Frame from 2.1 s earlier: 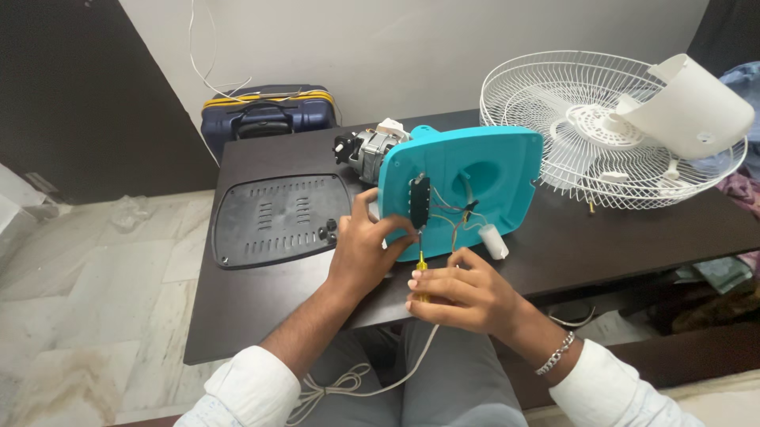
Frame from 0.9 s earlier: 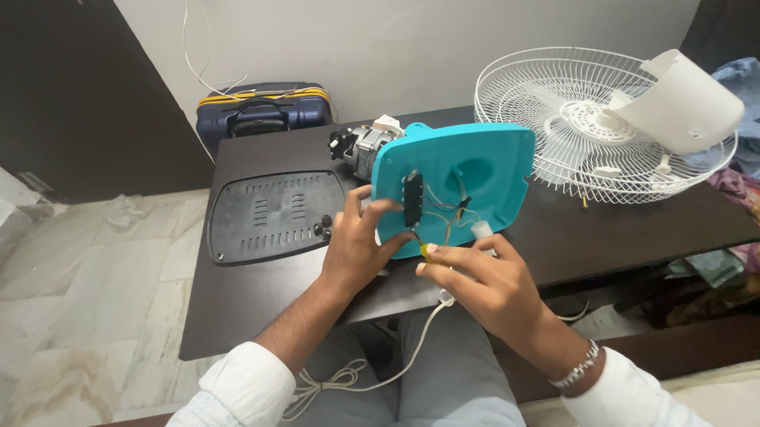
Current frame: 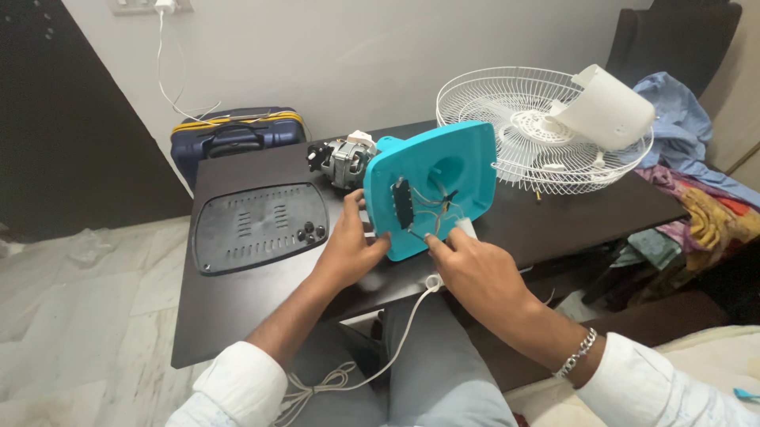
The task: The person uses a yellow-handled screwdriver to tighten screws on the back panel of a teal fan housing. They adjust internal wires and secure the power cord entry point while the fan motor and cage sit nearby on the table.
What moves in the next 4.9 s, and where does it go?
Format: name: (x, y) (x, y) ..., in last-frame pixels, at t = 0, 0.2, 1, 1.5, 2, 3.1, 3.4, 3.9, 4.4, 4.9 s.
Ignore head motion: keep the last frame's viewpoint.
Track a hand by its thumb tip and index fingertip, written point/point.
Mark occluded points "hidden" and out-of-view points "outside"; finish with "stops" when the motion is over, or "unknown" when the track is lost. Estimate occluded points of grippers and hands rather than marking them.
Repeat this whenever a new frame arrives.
yellow-handled screwdriver: (427, 242) (422, 243) (431, 244) (444, 246) (440, 243) (447, 242) (455, 246) (440, 242) (445, 247) (456, 255)
left hand: (389, 235)/(366, 190) (388, 234)/(367, 191) (399, 237)/(378, 191) (400, 239)/(381, 190) stops
right hand: (444, 259)/(433, 237) (445, 263)/(428, 238) (449, 267)/(436, 238) (444, 251)/(450, 242) (461, 254)/(455, 244) (447, 238)/(441, 252) (452, 253)/(454, 241) (473, 262)/(442, 229) (451, 259)/(466, 256) (459, 265)/(459, 250)

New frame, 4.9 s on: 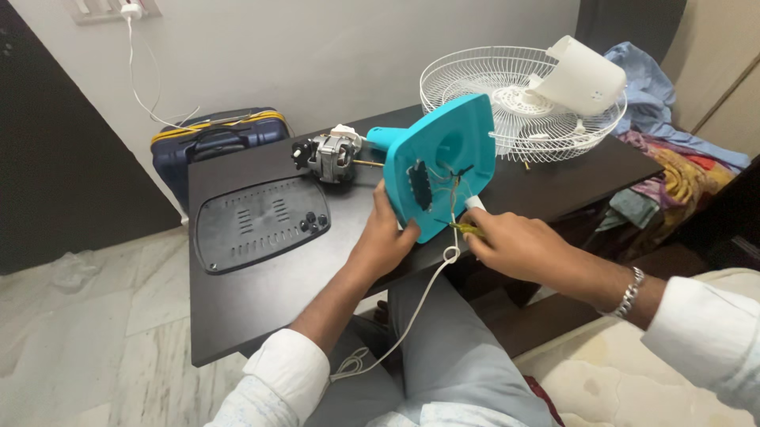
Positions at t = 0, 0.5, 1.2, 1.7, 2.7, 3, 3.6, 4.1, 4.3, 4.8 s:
teal fan base housing: (441, 165) (428, 171) (427, 173) (440, 168) (450, 163) (450, 161) (449, 163) (455, 156) (451, 155) (448, 156)
yellow-handled screwdriver: (467, 229) (499, 191) (493, 166) (490, 190) (461, 250) (461, 250) (460, 250) (470, 217) (464, 216) (463, 214)
left hand: (415, 221)/(390, 172) (400, 216)/(374, 185) (395, 222)/(361, 176) (404, 222)/(376, 179) (426, 218)/(394, 177) (426, 218)/(393, 175) (426, 219)/(394, 179) (437, 222)/(413, 181) (437, 222)/(411, 183) (432, 221)/(406, 186)
right hand: (471, 238)/(469, 225) (510, 203)/(508, 202) (472, 186)/(490, 180) (504, 204)/(495, 210) (455, 232)/(432, 231) (455, 234)/(433, 232) (455, 234)/(435, 229) (471, 212)/(454, 230) (477, 221)/(472, 220) (474, 225)/(463, 207)

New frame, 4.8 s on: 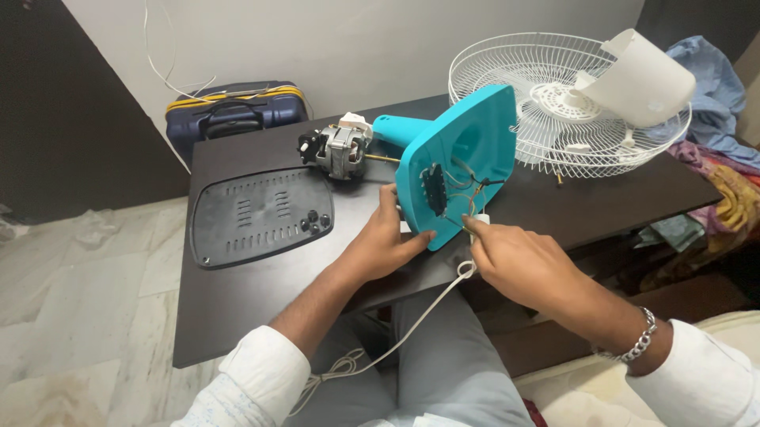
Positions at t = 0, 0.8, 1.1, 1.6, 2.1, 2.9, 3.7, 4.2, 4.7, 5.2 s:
teal fan base housing: (456, 165) (432, 178) (431, 176) (431, 176) (431, 176) (430, 178) (427, 178) (421, 171) (426, 172) (426, 175)
yellow-handled screwdriver: (468, 229) (454, 220) (426, 254) (391, 274) (368, 250) (376, 236) (380, 231) (372, 217) (377, 217) (380, 218)
left hand: (432, 233)/(409, 192) (373, 222)/(364, 172) (356, 230)/(327, 183) (372, 303)/(390, 278) (363, 273)/(364, 257) (357, 272)/(365, 263) (359, 273)/(372, 259) (356, 251)/(366, 240) (357, 255)/(371, 244) (365, 259)/(370, 255)
right hand: (479, 243)/(470, 220) (464, 234)/(456, 220) (438, 235)/(427, 241) (397, 261)/(381, 272) (484, 183)/(528, 129) (491, 168)/(489, 153) (488, 169)/(486, 154) (488, 170)/(485, 142) (492, 170)/(485, 150) (495, 175)/(489, 163)

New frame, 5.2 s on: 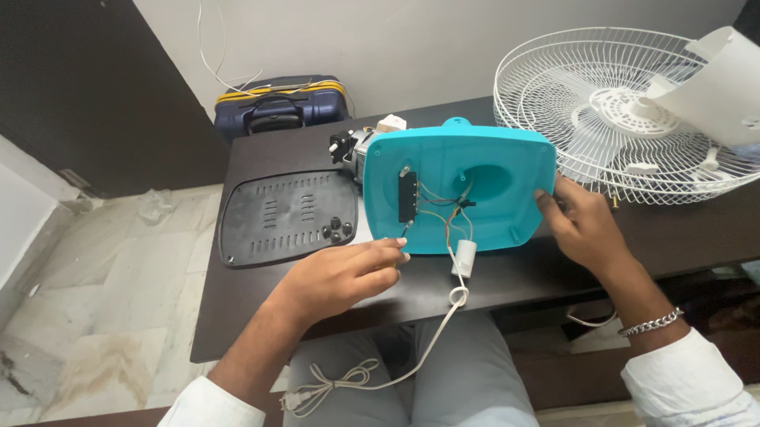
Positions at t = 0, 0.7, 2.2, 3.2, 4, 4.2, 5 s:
teal fan base housing: (460, 190) (461, 185) (449, 189) (437, 189) stops
yellow-handled screwdriver: (401, 237) (401, 232) (370, 269) stops
left hand: (382, 279)/(387, 277) (385, 271)/(393, 266) (370, 274)/(382, 258) (373, 263)/(382, 252) (376, 259)/(380, 251) (380, 263)/(378, 254) (383, 268)/(380, 257)
right hand: (539, 194)/(534, 180) (539, 195)/(534, 182) (425, 209)/(422, 174) (439, 165)/(453, 123) (437, 155)/(455, 125) stops

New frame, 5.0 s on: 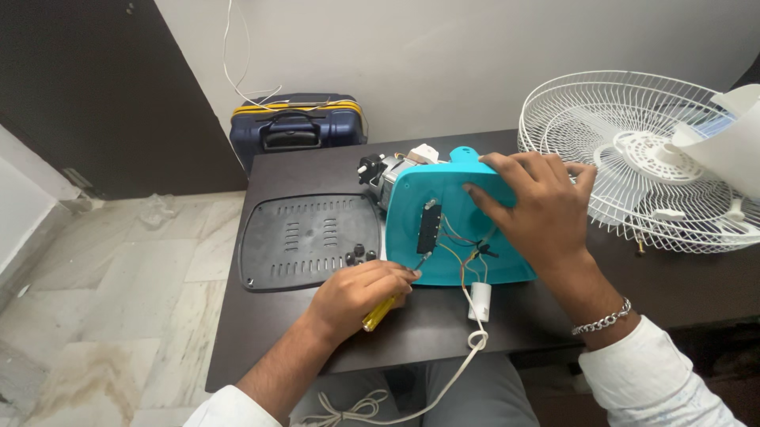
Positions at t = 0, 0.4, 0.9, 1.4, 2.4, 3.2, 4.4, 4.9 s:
teal fan base housing: (465, 224) (468, 225) (469, 223) (471, 222) (471, 218) (471, 220) (491, 221) (474, 217)
yellow-handled screwdriver: (386, 305) (394, 314) (390, 308) (396, 280) (396, 289) (396, 289) (468, 277) (608, 201)
left hand: (403, 301)/(402, 290) (402, 296)/(417, 283) (402, 288)/(410, 281) (418, 272)/(412, 263) (413, 280)/(418, 259) (408, 268)/(411, 262) (432, 274)/(437, 266) (413, 251)/(402, 256)
right hand: (469, 189)/(491, 160) (474, 186)/(491, 159) (492, 177)/(492, 158) (499, 176)/(494, 156) (474, 187)/(497, 150) (479, 190)/(500, 157) (468, 298)/(465, 252) (615, 217)/(606, 203)

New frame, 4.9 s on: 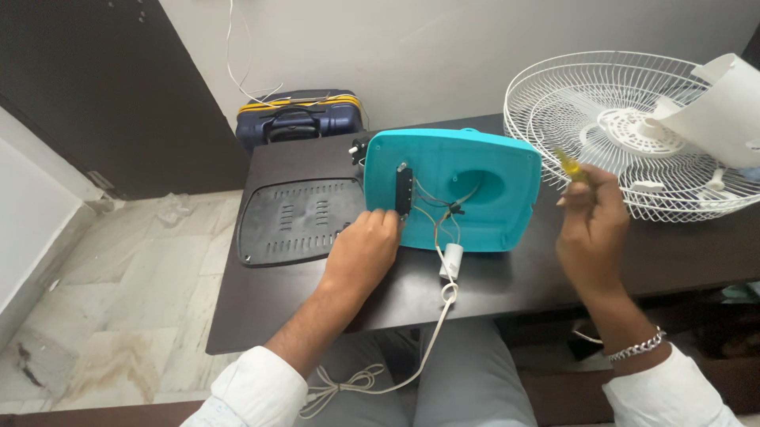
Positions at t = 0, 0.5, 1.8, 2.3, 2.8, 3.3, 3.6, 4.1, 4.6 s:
teal fan base housing: (451, 190) (449, 188) (439, 193) (438, 193) (438, 194) (446, 193) (449, 194) (461, 194) (468, 196)
yellow-handled screwdriver: (571, 167) (562, 167) (549, 177) (551, 175) (551, 173) (560, 161) (562, 157) (574, 149) (593, 156)
left hand: (398, 226)/(387, 231) (395, 232)/(393, 232) (387, 230)/(386, 229) (393, 227)/(385, 233) (395, 235)/(384, 240) (403, 233)/(395, 239) (409, 236)/(399, 239) (401, 243)/(415, 230) (406, 244)/(425, 234)
right hand: (576, 181)/(572, 170) (537, 172)/(537, 177) (521, 181)/(530, 184) (521, 181)/(531, 182) (523, 180)/(532, 181) (535, 169)/(541, 172) (537, 166)/(541, 166) (546, 161)/(552, 162) (585, 162)/(567, 153)

